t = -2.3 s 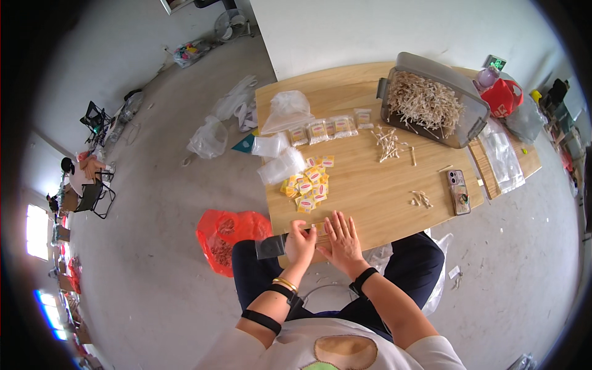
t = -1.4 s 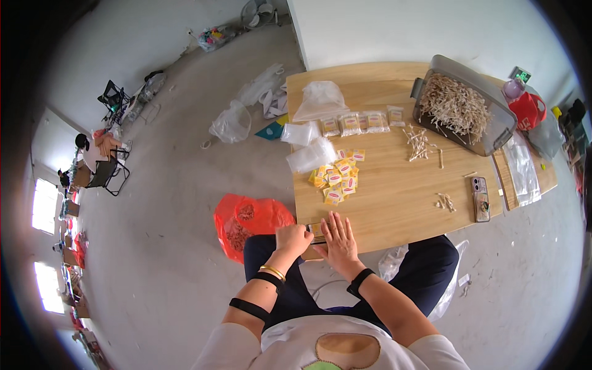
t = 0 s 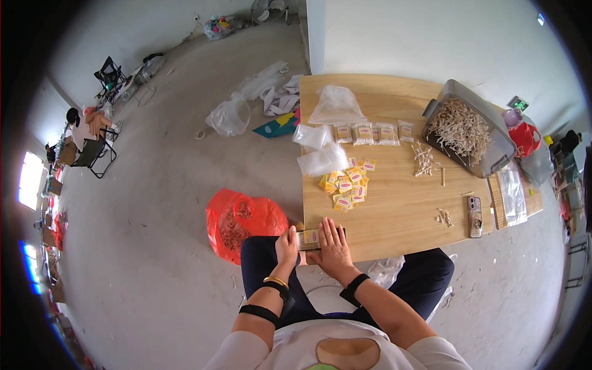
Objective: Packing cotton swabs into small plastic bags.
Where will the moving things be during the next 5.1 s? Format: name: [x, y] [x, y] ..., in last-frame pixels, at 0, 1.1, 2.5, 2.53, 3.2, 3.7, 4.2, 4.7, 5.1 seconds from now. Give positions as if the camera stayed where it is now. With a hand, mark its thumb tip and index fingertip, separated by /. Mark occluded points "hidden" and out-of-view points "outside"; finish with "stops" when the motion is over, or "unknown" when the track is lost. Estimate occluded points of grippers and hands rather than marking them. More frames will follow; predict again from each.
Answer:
bunch of cotton swabs: [424, 160] [424, 160] [421, 155] [418, 156] [404, 194] [403, 194] [396, 198] [385, 207] [386, 212]
left hand: [293, 226]/[294, 233] [295, 228]/[293, 239] [361, 251]/[365, 233] [361, 251]/[365, 233] unknown
right hand: [307, 254]/[322, 223] [320, 233]/[314, 235] [405, 172]/[405, 162] [404, 172]/[404, 163] [400, 218]/[402, 205] [393, 217]/[402, 202] [389, 214]/[396, 204] [383, 217]/[386, 210] [386, 202]/[380, 191]

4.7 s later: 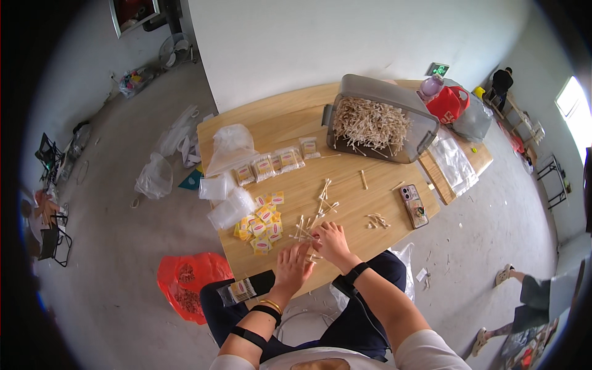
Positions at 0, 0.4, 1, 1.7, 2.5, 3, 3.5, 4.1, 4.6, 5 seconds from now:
bunch of cotton swabs: [306, 235] [307, 241] [322, 237] [324, 240] [312, 248] [319, 249] [311, 251] stops
left hand: [310, 266]/[307, 246] [311, 265]/[301, 241] [315, 252]/[310, 229] [307, 249]/[310, 240] [303, 256]/[298, 236] [300, 261]/[304, 247] [296, 265]/[295, 261] [301, 268]/[308, 246] [306, 266]/[301, 242] [305, 264]/[299, 238]
right hand: [313, 241]/[314, 234] [310, 227]/[300, 219] [332, 239]/[327, 223] [337, 242]/[335, 237] [318, 244]/[313, 241] [334, 255]/[333, 247] [337, 253]/[338, 250] [320, 260]/[322, 242] [317, 256]/[320, 236] [330, 250]/[329, 234]

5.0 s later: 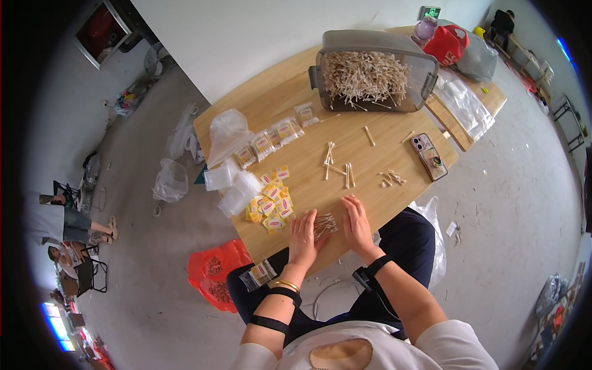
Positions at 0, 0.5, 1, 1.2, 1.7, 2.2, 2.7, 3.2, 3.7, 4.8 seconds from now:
bunch of cotton swabs: [325, 224] [324, 219] [320, 219] [317, 220] [323, 223] [322, 224] [319, 225] [324, 217] [319, 209] [315, 206]
left hand: [324, 235]/[312, 209] [337, 230]/[317, 206] [338, 241]/[319, 214] [338, 249]/[321, 221] [327, 242]/[317, 210] [328, 244]/[319, 217] [334, 252]/[320, 225] [332, 226]/[312, 201] [332, 227]/[312, 200] [336, 227]/[315, 204]

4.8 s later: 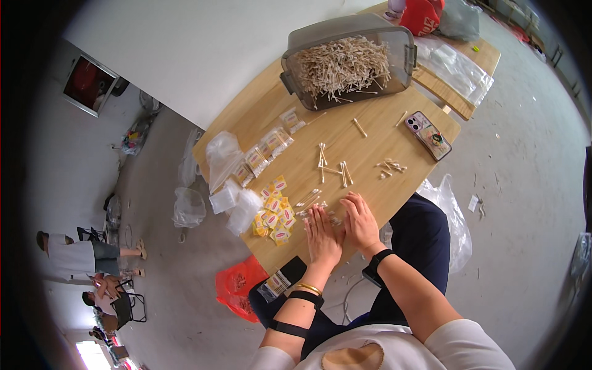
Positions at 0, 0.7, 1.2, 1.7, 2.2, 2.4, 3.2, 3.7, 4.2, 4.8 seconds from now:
bunch of cotton swabs: [319, 210] [325, 215] [327, 216] [327, 221] [328, 220] [322, 221] [323, 218] stops
left hand: [344, 227]/[319, 208] [335, 227]/[313, 205] [336, 230]/[315, 205] [326, 208]/[304, 187] [327, 221]/[303, 200] [313, 229]/[288, 211] [328, 230]/[301, 211] [329, 231]/[302, 211] [341, 237]/[314, 214] [342, 256]/[323, 235]

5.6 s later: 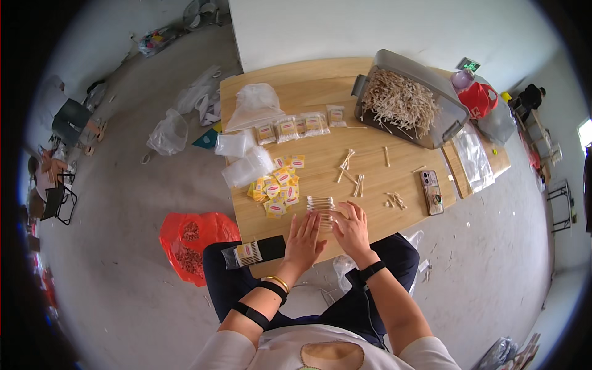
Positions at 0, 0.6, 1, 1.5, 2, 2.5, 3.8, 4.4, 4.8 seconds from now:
bunch of cotton swabs: [321, 214] [321, 214] [319, 213] [319, 212] [319, 213] [320, 212] [326, 224] [323, 231] [316, 227]
left hand: [326, 241]/[317, 214] [324, 242]/[316, 215] [325, 243]/[318, 216] [325, 243]/[318, 216] [325, 243]/[319, 217] [326, 243]/[319, 216] [323, 243]/[319, 217] [324, 246]/[317, 219] [318, 242]/[299, 212]
right hand: [334, 225]/[331, 212] [335, 216]/[334, 212] [330, 211]/[332, 211] [331, 213]/[332, 213] [331, 213]/[331, 214] [332, 212]/[333, 213] [340, 222]/[337, 215] [318, 246]/[331, 215] [315, 244]/[331, 213]

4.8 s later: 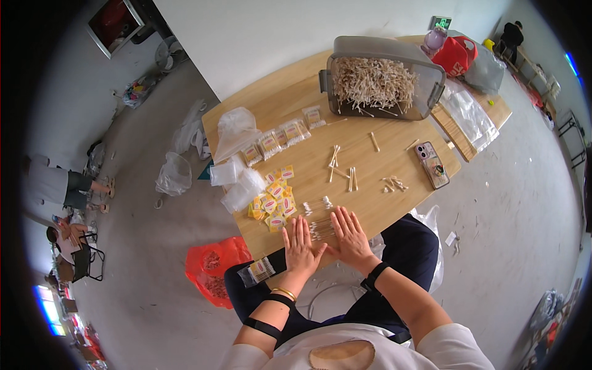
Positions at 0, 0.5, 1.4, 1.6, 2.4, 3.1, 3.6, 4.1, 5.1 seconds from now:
small clear plastic bag: [255, 272] [255, 272] [263, 267] [267, 265] [270, 265] [257, 272] stops
bunch of cotton swabs: [320, 230] [323, 235] [282, 258] [281, 259] hidden hidden [263, 270] stops
few loose cotton swabs: [341, 169] [341, 169] [341, 169] [341, 169] [341, 169] [341, 169] [339, 159] [332, 159] [348, 184]
left hand: [327, 244]/[302, 220] [330, 244]/[309, 220] [240, 263]/[243, 266] [244, 257]/[254, 266] [248, 258]/[259, 264] [270, 256]/[261, 250] [334, 228]/[321, 203] [335, 234]/[323, 209] [331, 218]/[314, 193]
right hand: [325, 247]/[332, 213] [320, 248]/[326, 216] [289, 273]/[288, 241] [288, 274]/[287, 242] unknown

